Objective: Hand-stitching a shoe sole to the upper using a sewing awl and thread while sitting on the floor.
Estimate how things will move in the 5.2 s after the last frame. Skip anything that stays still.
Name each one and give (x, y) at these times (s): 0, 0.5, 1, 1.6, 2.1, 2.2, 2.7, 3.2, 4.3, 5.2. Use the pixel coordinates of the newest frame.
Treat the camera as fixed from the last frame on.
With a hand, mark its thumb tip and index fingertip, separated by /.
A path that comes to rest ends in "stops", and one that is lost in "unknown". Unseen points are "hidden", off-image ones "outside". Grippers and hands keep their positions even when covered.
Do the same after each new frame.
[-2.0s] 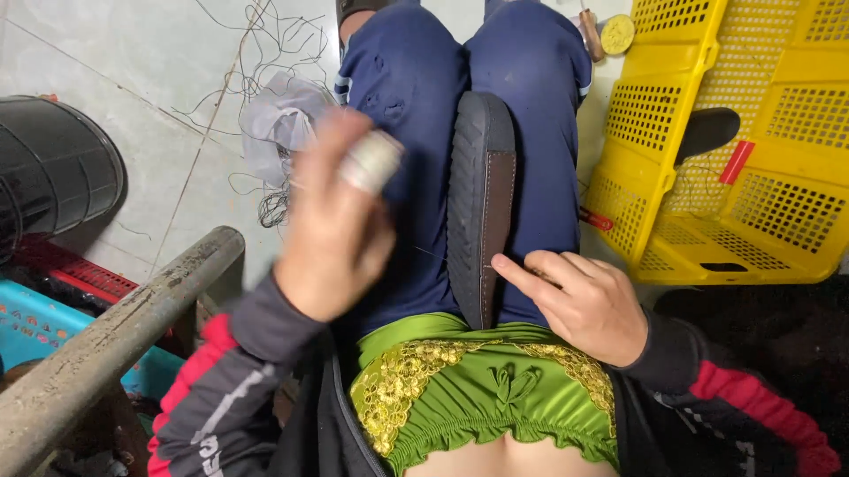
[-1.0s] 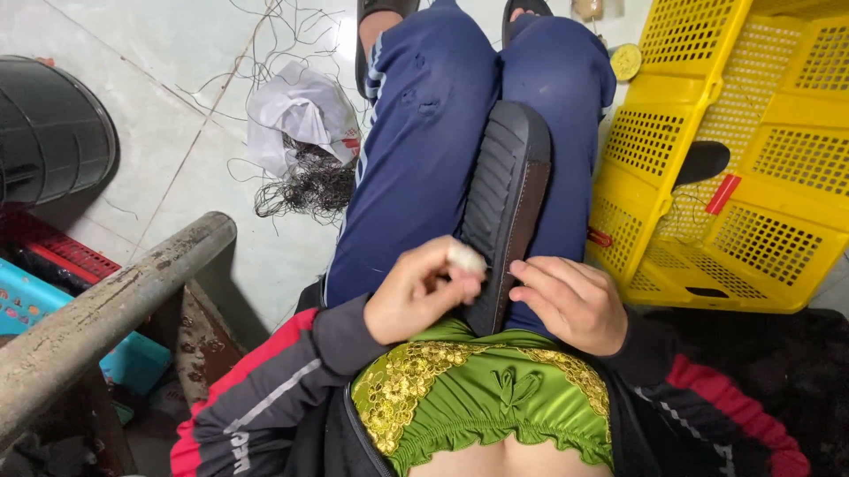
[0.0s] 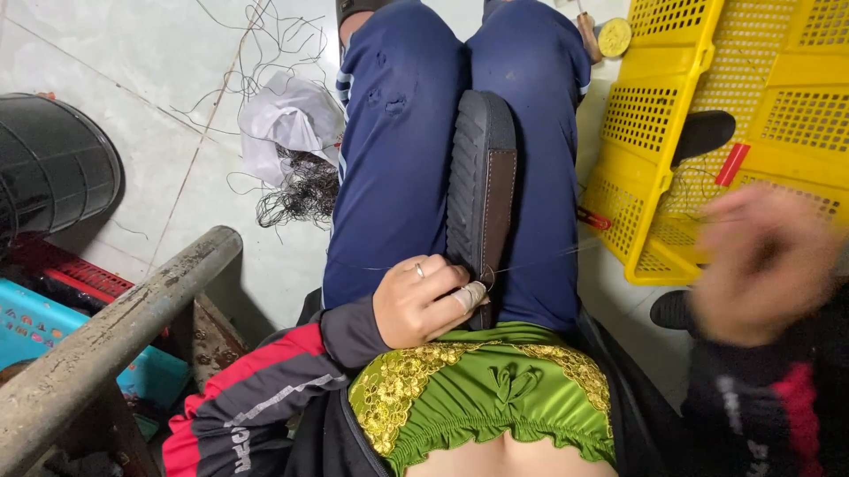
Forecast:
wooden-handled sewing awl: hidden (570, 310) (543, 271) hidden hidden hidden (555, 271) (575, 246) (552, 264) hidden
thin stitching thread: (537, 260) (513, 291) hidden hidden (468, 262) (473, 265) (500, 270) (501, 270) hidden (469, 258)
left hand: (484, 296)/(482, 282) (467, 274)/(495, 284) (363, 146)/(360, 133) (485, 294)/(478, 194) (466, 272)/(467, 245) (466, 277)/(466, 246) (494, 291)/(497, 278) (469, 273)/(449, 258) (483, 279)/(479, 188) (466, 271)/(463, 238)
right hand: (718, 216)/(721, 205) (540, 312)/(525, 305) (531, 279)/(498, 255) (500, 273)/(489, 248) (500, 275)/(495, 248) (512, 273)/(499, 253) (546, 285)/(531, 263) (582, 270)/(578, 216) (551, 265)/(504, 240) (506, 260)/(491, 241)

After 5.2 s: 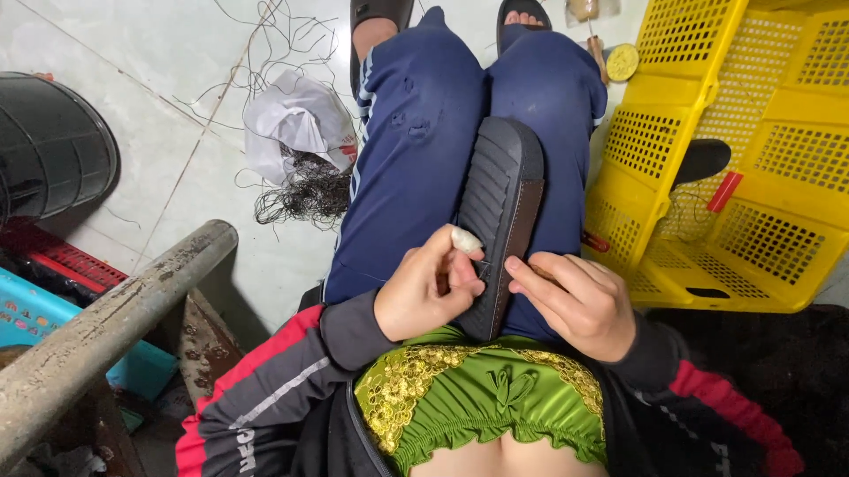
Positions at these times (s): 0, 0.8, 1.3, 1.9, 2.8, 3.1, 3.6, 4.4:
black-soled sandal with brown strap: (500, 223) (508, 219) (519, 219) (512, 230) (503, 223) (497, 224) (504, 226) (508, 224)
wooden-handled sewing awl: hidden hidden (580, 319) (574, 276) hidden hidden (543, 292) (545, 279)
thin stitching thread: (480, 274) (559, 272) (530, 292) hidden hidden hidden (511, 296) (515, 281)
left hand: (476, 287)/(476, 254) (514, 296)/(508, 287) (494, 279)/(517, 291) (399, 129)/(393, 122) (480, 296)/(488, 288) (493, 281)/(485, 244) (507, 306)/(510, 295) (515, 299)/(506, 295)
right hand: (519, 280)/(506, 260) (662, 264)/(658, 259) (550, 316)/(540, 297) (558, 280)/(526, 256) (519, 276)/(515, 245) (557, 280)/(522, 253) (555, 296)/(542, 285) (556, 281)/(543, 272)

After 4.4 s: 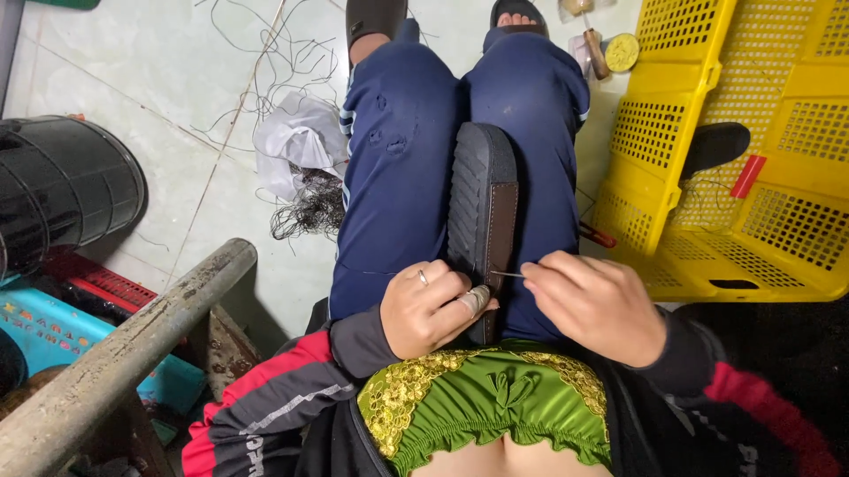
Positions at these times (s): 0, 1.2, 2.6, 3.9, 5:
wooden-handled sewing awl: (528, 277) hidden hidden (567, 298) (537, 253)
thin stitching thread: (496, 281) hidden hidden (506, 260) (510, 249)
left hand: (493, 299)/(486, 296) (419, 127)/(451, 161) (463, 265)/(461, 240) (484, 159)/(509, 184) (491, 304)/(469, 190)
right hand: (539, 279)/(526, 271) (521, 295)/(521, 259) (528, 260)/(496, 242) (535, 294)/(524, 278) (528, 261)/(513, 218)

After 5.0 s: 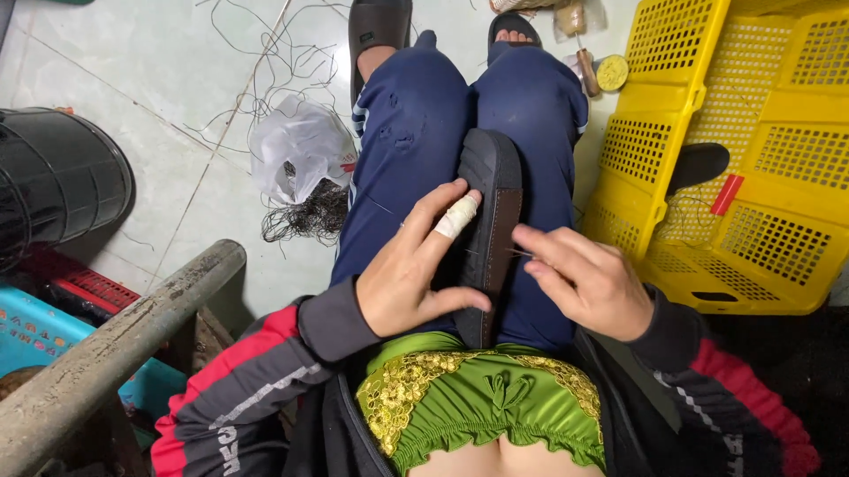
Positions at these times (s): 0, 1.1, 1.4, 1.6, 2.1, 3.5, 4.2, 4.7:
black-soled sandal with brown strap: (488, 236) (492, 250) (488, 246) (486, 246) (477, 250) (460, 232) (474, 222) (474, 227)
wooden-handled sewing awl: (537, 258) (548, 264) (551, 265) (546, 263) (546, 274) (520, 257) (541, 259) (555, 260)
left hand: (492, 307)/(475, 194) (487, 301)/(473, 193) (487, 303)/(485, 199) (486, 292)/(484, 202) (482, 295)/(482, 211) (445, 265)/(441, 230) (476, 290)/(481, 275) (481, 280)/(457, 201)
right hand: (527, 267)/(515, 224) (538, 270)/(510, 248) (539, 266)/(505, 249) (539, 263)/(503, 249) (540, 267)/(498, 251) (507, 260)/(474, 242) (599, 252)/(588, 254) (539, 263)/(532, 234)

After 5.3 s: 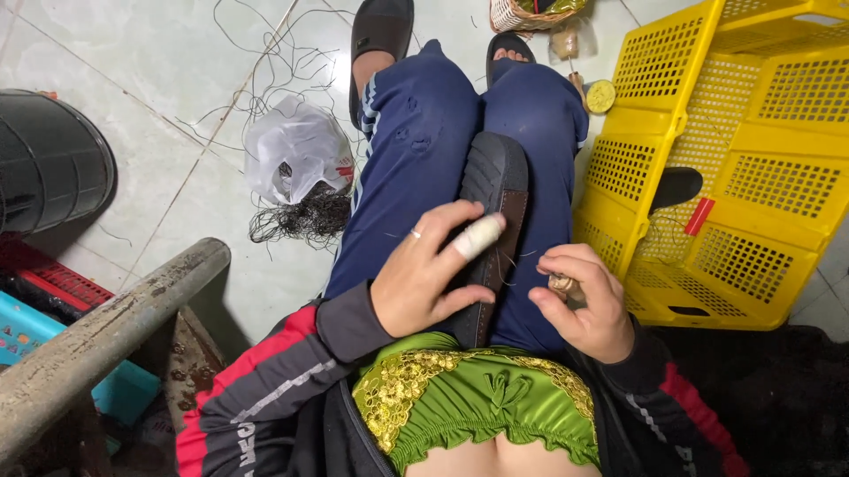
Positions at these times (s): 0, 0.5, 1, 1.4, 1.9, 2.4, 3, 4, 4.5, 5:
black-soled sandal with brown strap: (491, 235) (535, 240) (539, 248) (543, 244) (525, 255) (516, 261) (509, 254) (495, 229) (485, 234) (485, 237)
wooden-handled sewing awl: (561, 284) (608, 268) (605, 276) (603, 269) (611, 278) (618, 287) (578, 281) (571, 256) (568, 256) (542, 274)
thin stitching thread: (517, 262) (603, 250) (585, 256) (579, 251) (587, 255) (583, 274) (546, 251) (537, 239) (527, 243) (516, 243)
left hand: (499, 296)/(497, 223) (555, 283)/(549, 184) (561, 287)/(560, 199) (563, 285)/(563, 199) (471, 210)/(519, 168) (449, 155)/(510, 175) (514, 286)/(496, 197) (528, 313)/(501, 221) (505, 292)/(481, 213) (482, 265)/(471, 243)
right hand: (532, 287)/(540, 254) (587, 264)/(590, 250) (578, 263)/(583, 251) (596, 262)/(582, 255) (620, 265)/(607, 247) (597, 282)/(614, 262) (549, 272)/(553, 264) (551, 242)/(550, 233) (546, 245)/(547, 235) (502, 270)/(514, 244)

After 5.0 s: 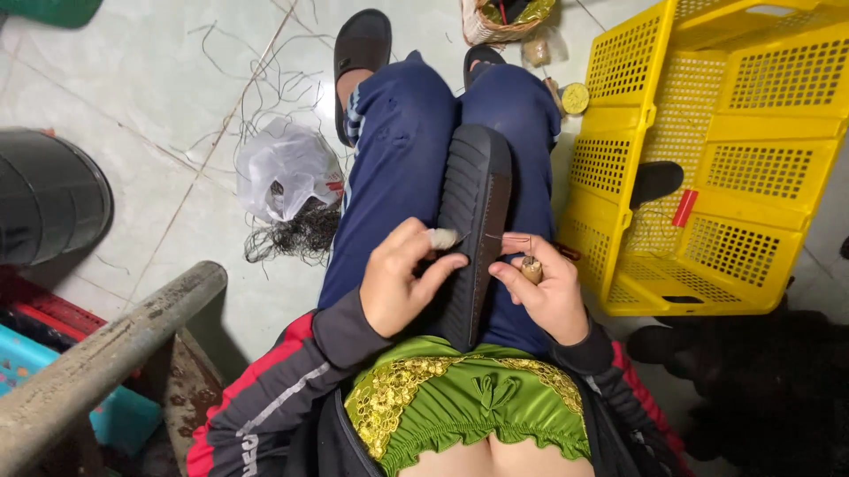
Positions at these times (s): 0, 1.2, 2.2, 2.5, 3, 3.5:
wooden-handled sewing awl: (531, 268) (535, 251) (527, 246) (548, 243) (518, 260) (636, 321)
thin stitching thread: (501, 238) (502, 242) (493, 225) (491, 224) (491, 234) (540, 261)
left hand: (469, 260)/(457, 240) (490, 278)/(453, 195) (497, 278)/(461, 199) (496, 277)/(459, 199) (495, 279)/(461, 201) (486, 287)/(457, 215)
right hand: (492, 267)/(501, 241) (499, 254)/(500, 246) (490, 253)/(508, 194) (516, 245)/(538, 214) (509, 261)/(503, 252) (730, 283)/(731, 291)

